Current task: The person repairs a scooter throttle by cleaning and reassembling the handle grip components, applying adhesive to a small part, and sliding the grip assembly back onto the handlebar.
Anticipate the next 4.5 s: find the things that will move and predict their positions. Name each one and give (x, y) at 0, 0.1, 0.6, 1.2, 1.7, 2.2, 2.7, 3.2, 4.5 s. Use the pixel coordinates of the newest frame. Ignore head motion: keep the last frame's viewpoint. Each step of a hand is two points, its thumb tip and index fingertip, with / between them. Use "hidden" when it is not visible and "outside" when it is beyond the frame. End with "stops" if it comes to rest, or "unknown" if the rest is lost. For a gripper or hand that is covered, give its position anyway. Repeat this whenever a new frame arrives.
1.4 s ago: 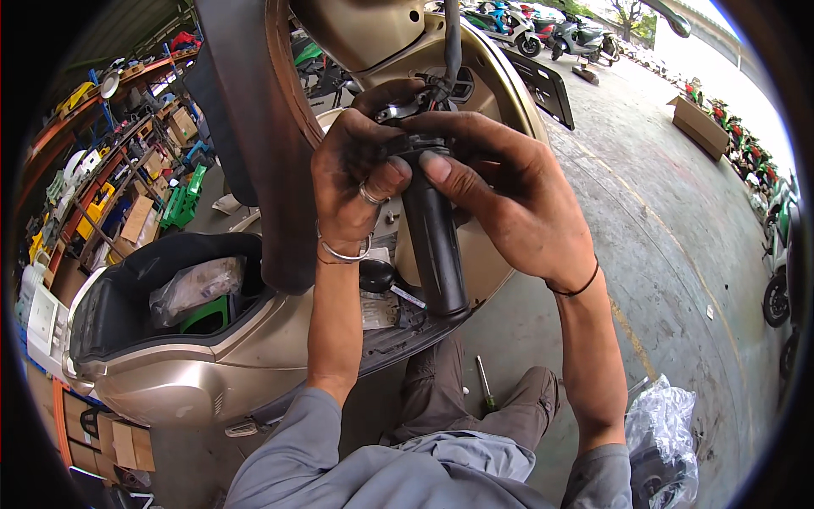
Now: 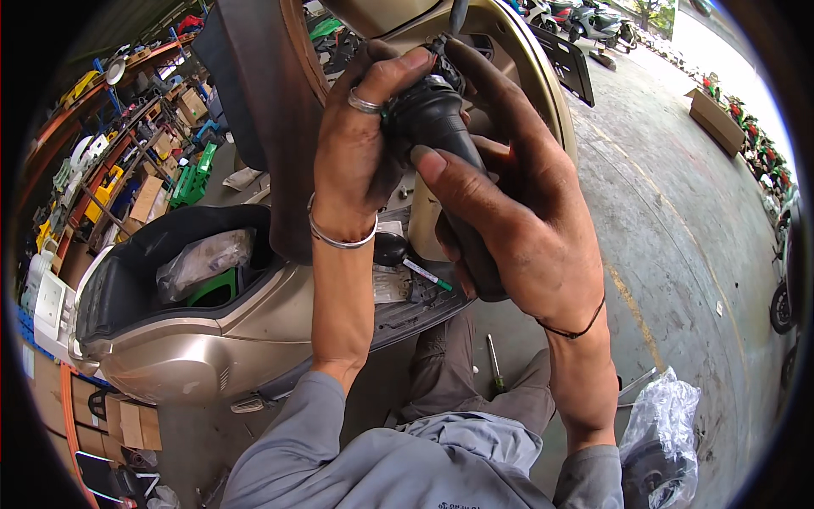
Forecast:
black throttle grip assembly: (455, 168) (461, 166) (482, 176) (506, 166) (506, 160) (505, 164) (504, 166) (506, 168) (482, 167)
left hand: (403, 58)/(421, 62) (414, 52)/(428, 56) (370, 37)/(422, 61) (414, 40)/(473, 64) (456, 53)/(459, 85) (461, 71)/(459, 80) (462, 72)/(459, 82) (463, 72)/(463, 78) (409, 73)/(427, 94)
right hand: (422, 166)/(461, 55) (437, 163)/(473, 55) (476, 141)/(466, 80) (558, 187)/(504, 137) (525, 177)/(506, 141) (504, 196)/(511, 147) (501, 199)/(509, 150) (498, 197)/(509, 149) (478, 215)/(506, 135)

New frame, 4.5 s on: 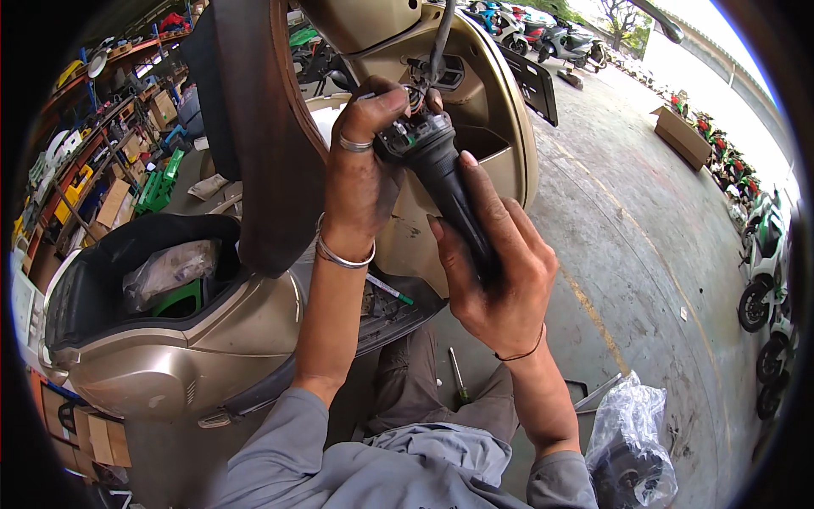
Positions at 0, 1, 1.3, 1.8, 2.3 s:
black throttle grip assembly: (446, 186) (458, 188) (459, 187) (464, 185) (502, 183)
left hand: (383, 93)/(398, 114) (408, 91)/(414, 109) (410, 91)/(417, 110) (416, 93)/(423, 106) (431, 74)/(417, 90)
right hand: (441, 231)/(471, 155) (456, 217)/(465, 171) (466, 212)/(462, 175) (452, 220)/(490, 157) (543, 203)/(502, 197)

